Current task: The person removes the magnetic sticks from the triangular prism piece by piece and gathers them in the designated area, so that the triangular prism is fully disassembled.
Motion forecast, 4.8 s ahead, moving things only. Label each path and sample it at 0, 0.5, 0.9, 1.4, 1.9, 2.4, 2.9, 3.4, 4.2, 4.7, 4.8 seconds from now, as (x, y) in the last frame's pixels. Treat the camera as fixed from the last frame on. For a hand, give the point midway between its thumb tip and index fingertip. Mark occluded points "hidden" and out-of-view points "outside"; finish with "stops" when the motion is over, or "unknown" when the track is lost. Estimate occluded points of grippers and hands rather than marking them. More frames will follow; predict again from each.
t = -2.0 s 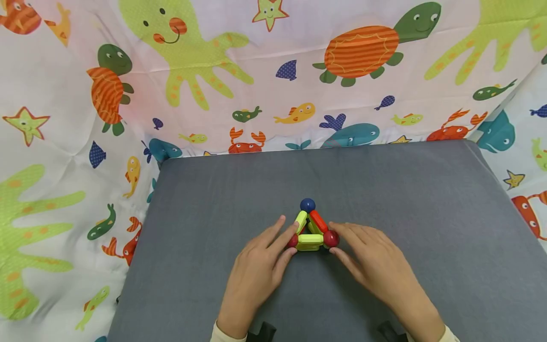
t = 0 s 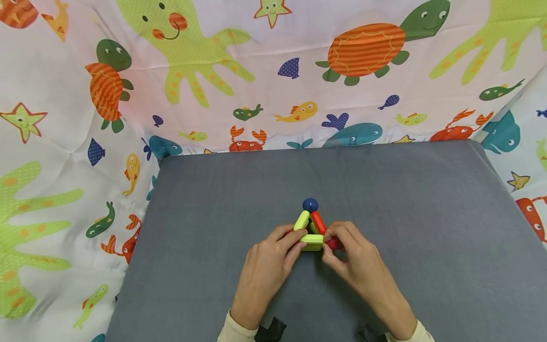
red magnetic ball: (333, 241) (339, 244) (337, 247) (358, 244) (353, 256) (376, 237) (386, 190) (384, 161) (378, 157) stops
left hand: (308, 238) (308, 239) (309, 238) (307, 238) (310, 237) (306, 238) (305, 238) (304, 238) (303, 238) (297, 235) (297, 235)
right hand: (328, 242) (333, 244) (330, 248) (340, 233) (337, 247) (365, 236) (379, 192) (378, 162) (364, 159) (316, 223) (309, 233)

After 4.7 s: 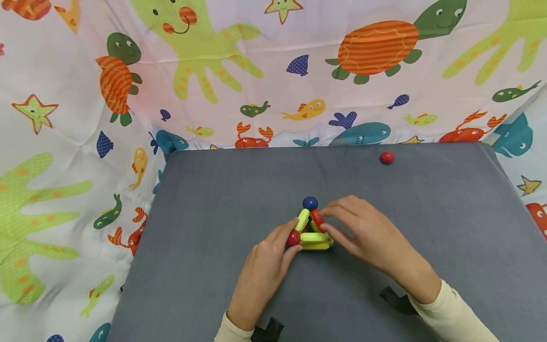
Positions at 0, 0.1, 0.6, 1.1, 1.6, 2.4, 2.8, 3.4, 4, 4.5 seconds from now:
short lime-green magnetic stick: (313, 237) (312, 238) (306, 239) (304, 239) (310, 238) (348, 198) (353, 187) (352, 172) (352, 158) (351, 157)
right hand: (322, 222) (314, 232) (305, 238) (305, 237) (310, 239) (346, 203) (354, 189) (354, 170) (352, 158) (347, 159)

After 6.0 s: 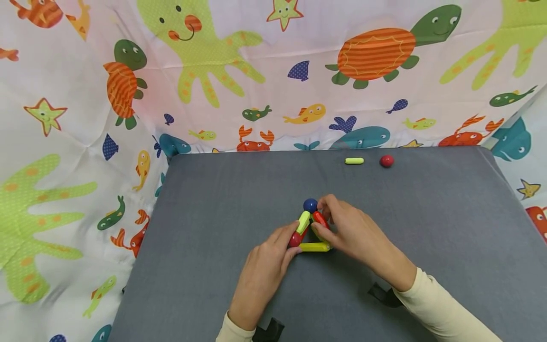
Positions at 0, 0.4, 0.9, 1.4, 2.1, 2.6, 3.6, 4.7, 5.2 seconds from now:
short red magnetic stick: (320, 220) (324, 218) (328, 214) (329, 211) (328, 206) (343, 191) (353, 168) stops
right hand: (318, 219) (322, 216) (323, 214) (323, 210) (324, 209) (340, 194) (353, 170) (352, 169) (337, 211)

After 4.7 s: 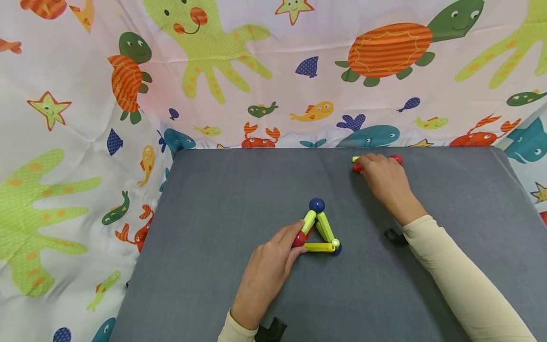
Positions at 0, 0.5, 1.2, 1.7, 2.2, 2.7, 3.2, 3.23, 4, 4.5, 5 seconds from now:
short lime-green magnetic stick: (336, 243) (336, 243) (339, 246) (349, 247) (352, 247) (350, 247) (349, 247) (349, 247) (364, 209) (363, 188) (361, 180)
right hand: (359, 169) (343, 212) (338, 248) (355, 249) (351, 248) (342, 249) (343, 248) (343, 247) (363, 210) (364, 188) (362, 180)

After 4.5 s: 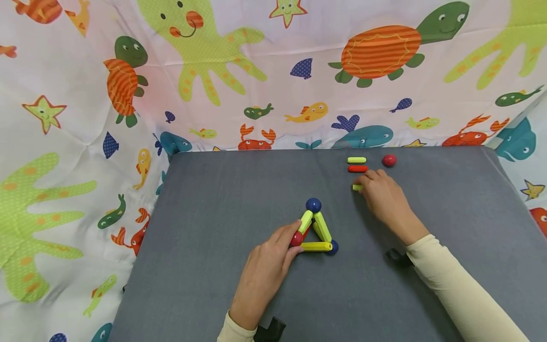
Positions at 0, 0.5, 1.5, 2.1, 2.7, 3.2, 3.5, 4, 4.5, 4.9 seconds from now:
long yellow magnetic stick: (316, 247) (316, 247) (316, 247) (316, 247) (312, 251) (311, 256) (312, 258) (311, 258) (319, 259) (353, 226)
right hand: (359, 188) (357, 180) (338, 200) (316, 247) (312, 254) (310, 258) (310, 259) (312, 258) (313, 256) (346, 224)

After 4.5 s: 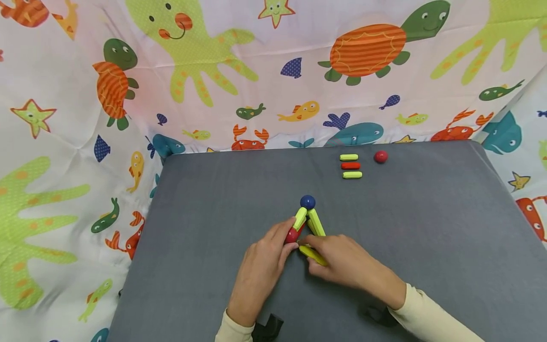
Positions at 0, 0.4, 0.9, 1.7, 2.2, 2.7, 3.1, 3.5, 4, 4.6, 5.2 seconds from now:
magnetic stick-and-ball prism: (308, 226) (308, 227) (308, 227) (307, 228) (307, 227) (306, 227) (307, 227) (307, 228) (308, 237) (307, 241) (306, 241)
long yellow magnetic stick: (314, 255) (346, 221) (390, 185) (404, 159) (404, 156) (402, 156) (412, 156) stops
left hand: (300, 232) (299, 232) (299, 232) (298, 232) (298, 232) (297, 231) (298, 231) (298, 231) (294, 225) stops
right hand: (308, 253) (339, 220) (387, 189) (406, 160) (405, 157) (402, 153) (341, 176) (312, 209) (322, 222) (323, 230) (323, 230)

